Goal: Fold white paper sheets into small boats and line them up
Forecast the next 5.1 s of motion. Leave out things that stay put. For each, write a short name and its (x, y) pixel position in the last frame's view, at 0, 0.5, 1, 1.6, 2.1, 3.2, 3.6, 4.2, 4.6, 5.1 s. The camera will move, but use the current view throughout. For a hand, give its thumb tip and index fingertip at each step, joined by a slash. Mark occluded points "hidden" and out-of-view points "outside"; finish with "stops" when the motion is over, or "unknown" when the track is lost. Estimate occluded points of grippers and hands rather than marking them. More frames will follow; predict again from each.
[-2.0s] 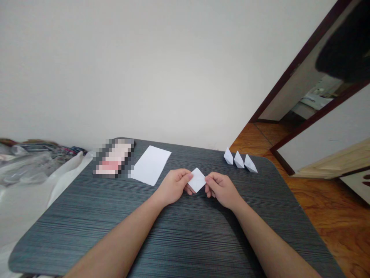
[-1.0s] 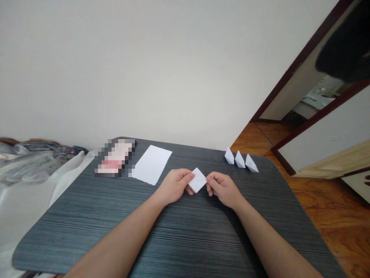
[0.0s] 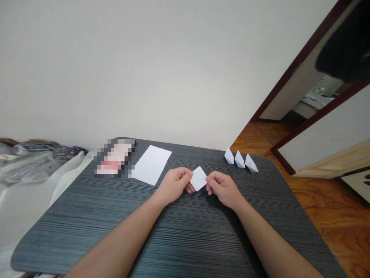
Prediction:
folded white paper boat: (198, 178) (199, 183) (200, 186) (200, 187) (198, 186) (195, 184) (196, 182) (197, 181) stops
left hand: (194, 173)/(196, 180) (197, 176)/(197, 184) (200, 182)/(202, 186) (199, 180)/(199, 188) (199, 181)/(199, 187) (197, 178)/(197, 187) (197, 176)/(198, 188) (198, 176)/(201, 189) (200, 183)/(202, 188) (200, 179)/(199, 189)
right hand: (207, 178)/(209, 187) (210, 177)/(204, 171) (207, 181)/(204, 184) (206, 180)/(202, 172) (205, 181)/(206, 190) (203, 191)/(197, 185) (204, 187)/(198, 186) (205, 183)/(207, 188) (205, 183)/(206, 185) (204, 183)/(204, 185)

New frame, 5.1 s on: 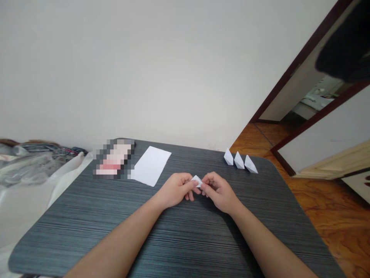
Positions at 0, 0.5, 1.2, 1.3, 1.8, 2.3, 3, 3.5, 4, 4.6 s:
right hand: (203, 185)/(203, 186) (202, 185)/(197, 179) (202, 184)/(203, 195) (202, 184)/(204, 195) (202, 184)/(203, 195) (206, 181)/(205, 190) (204, 184)/(205, 195) (203, 182)/(203, 191) stops

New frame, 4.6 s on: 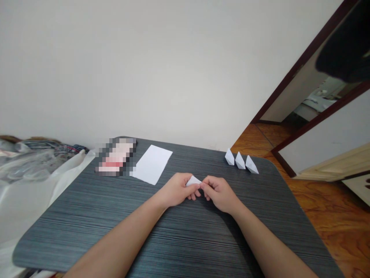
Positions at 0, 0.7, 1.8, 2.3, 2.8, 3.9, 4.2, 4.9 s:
folded white paper boat: (194, 181) (195, 179) (200, 176) (201, 175) (202, 173) (198, 180) (196, 180) (196, 186)
left hand: (200, 186)/(199, 191) (199, 185)/(200, 191) (198, 178)/(197, 187) (195, 175)/(194, 183) (195, 175)/(194, 181) (202, 185)/(202, 192) (199, 183)/(199, 190) (198, 177)/(199, 190)
right hand: (202, 185)/(204, 193) (203, 184)/(204, 192) (208, 180)/(209, 189) (208, 179)/(209, 187) (210, 177)/(210, 184) (202, 186)/(205, 194) (203, 185)/(203, 192) (203, 187)/(204, 195)

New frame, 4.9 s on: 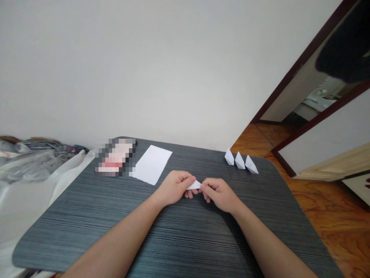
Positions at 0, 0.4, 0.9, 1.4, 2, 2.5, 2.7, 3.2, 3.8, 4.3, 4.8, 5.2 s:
folded white paper boat: (195, 185) (196, 178) (198, 178) (198, 177) (198, 185) (200, 187) (200, 187) (200, 187) (200, 185) (200, 183) (199, 180) (199, 180)
left hand: (196, 177)/(197, 190) (199, 182)/(197, 189) (199, 182)/(198, 190) (198, 179)/(197, 189) (198, 179)/(199, 181) (199, 183)/(202, 187) (199, 183)/(202, 186) (199, 184)/(202, 185) (201, 186)/(203, 183) (201, 187)/(202, 181) (200, 184)/(200, 176) (199, 181)/(199, 173)
right hand: (202, 187)/(202, 195) (205, 181)/(204, 190) (203, 183)/(206, 192) (206, 181)/(206, 190) (205, 184)/(206, 190) (203, 184)/(203, 187) (203, 185)/(203, 187) (200, 188)/(203, 186) (202, 185)/(203, 186) (203, 184)/(203, 185) (202, 186)/(199, 174) (207, 181)/(199, 173)

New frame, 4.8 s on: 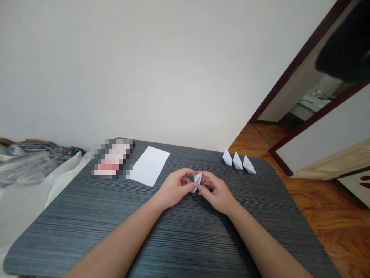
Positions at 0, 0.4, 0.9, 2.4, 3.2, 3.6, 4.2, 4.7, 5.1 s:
left hand: (198, 185)/(198, 177) (197, 182)/(197, 174) (198, 183)/(199, 178) (197, 185)/(198, 185) (198, 190)/(198, 194) (199, 190)/(198, 194) (200, 193)/(198, 196) (198, 184)/(199, 194) (198, 183)/(199, 192)
right hand: (200, 187)/(197, 175) (205, 182)/(197, 174) (204, 185)/(193, 178) (201, 184)/(201, 189) (201, 185)/(198, 190) (199, 187)/(197, 188) (200, 186)/(198, 189) (202, 184)/(200, 188) (203, 182)/(203, 187)

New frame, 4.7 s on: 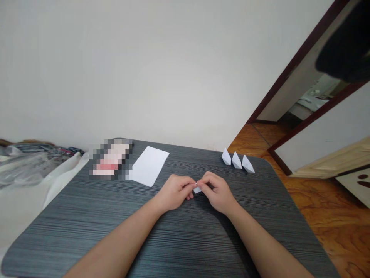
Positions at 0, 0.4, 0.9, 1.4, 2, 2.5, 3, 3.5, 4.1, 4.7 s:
folded white paper boat: (197, 188) (197, 186) (199, 184) (197, 182) (196, 180) (195, 181) (194, 182) (195, 186) (194, 190) (194, 191)
left hand: (197, 184)/(198, 194) (197, 183)/(198, 192) (195, 183)/(203, 175) (195, 180)/(197, 189) (197, 185)/(195, 193) (196, 185)/(196, 187) (195, 181)/(194, 185) (196, 181)/(196, 188) (194, 181)/(195, 188) (194, 183)/(194, 191)

